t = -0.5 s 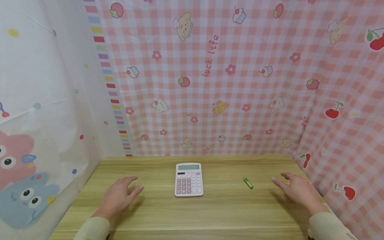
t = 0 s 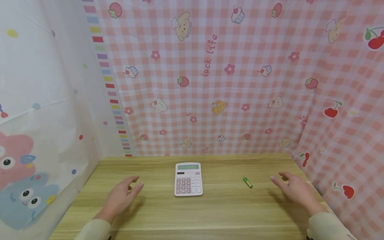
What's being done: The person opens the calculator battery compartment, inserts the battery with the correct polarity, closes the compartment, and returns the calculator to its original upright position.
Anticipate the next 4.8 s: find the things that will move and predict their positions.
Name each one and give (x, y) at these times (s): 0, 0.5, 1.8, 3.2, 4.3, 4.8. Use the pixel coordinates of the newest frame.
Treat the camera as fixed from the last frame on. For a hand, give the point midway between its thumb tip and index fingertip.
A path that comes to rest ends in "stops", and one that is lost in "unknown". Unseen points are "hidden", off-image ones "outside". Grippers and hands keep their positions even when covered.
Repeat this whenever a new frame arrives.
left hand: (142, 177) (143, 176) (147, 179) (145, 180) (153, 183) (154, 183)
right hand: (271, 173) (270, 173) (269, 174) (266, 174) (256, 173) (251, 174)

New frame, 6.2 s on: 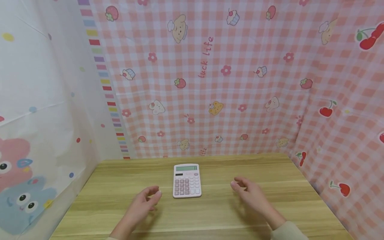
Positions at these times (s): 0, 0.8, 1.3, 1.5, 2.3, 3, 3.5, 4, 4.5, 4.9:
left hand: (162, 185) (168, 184) (171, 182) (171, 182) (174, 180) stops
right hand: (229, 177) (221, 178) (219, 178) (218, 177) (210, 178) (207, 178) (204, 179) (202, 181) stops

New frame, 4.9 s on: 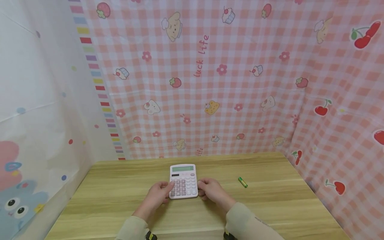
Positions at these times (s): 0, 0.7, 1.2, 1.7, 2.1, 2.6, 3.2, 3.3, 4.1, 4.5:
pale pink calculator: (184, 181) (184, 181) (185, 179) (185, 180) (185, 180) (186, 177) (186, 176) stops

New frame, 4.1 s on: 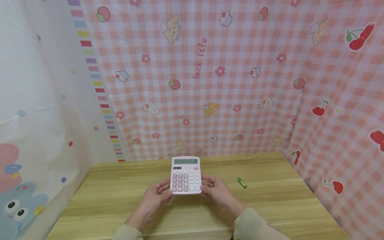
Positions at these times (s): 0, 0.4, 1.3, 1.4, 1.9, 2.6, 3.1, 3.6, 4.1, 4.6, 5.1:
pale pink calculator: (186, 175) (185, 174) (186, 173) (186, 173) (186, 173) (187, 174) (190, 178) stops
right hand: (199, 179) (199, 179) (198, 177) (198, 177) (198, 178) (199, 177) (203, 171) (207, 167) stops

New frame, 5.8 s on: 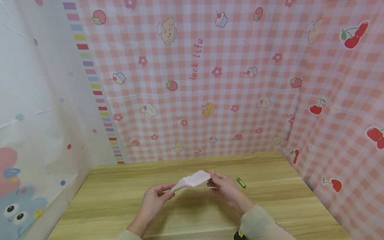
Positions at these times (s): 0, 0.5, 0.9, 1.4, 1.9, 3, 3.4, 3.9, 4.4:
pale pink calculator: (191, 181) (191, 185) (191, 186) (190, 185) (191, 187) (195, 193) (195, 194) (195, 196) (196, 199)
left hand: (174, 185) (173, 183) (173, 184) (171, 182) (174, 188) (178, 198) (179, 200) (180, 204) (182, 206)
right hand: (206, 169) (206, 171) (206, 172) (206, 172) (209, 172) (209, 174) (209, 175) (207, 180) (203, 186)

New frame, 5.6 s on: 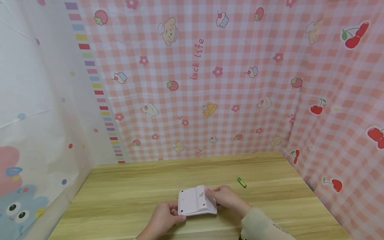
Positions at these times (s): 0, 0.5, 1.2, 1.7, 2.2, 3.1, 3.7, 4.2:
right hand: (206, 190) (205, 194) (206, 197) (208, 198) (206, 197) (207, 199) (204, 195) (201, 202)

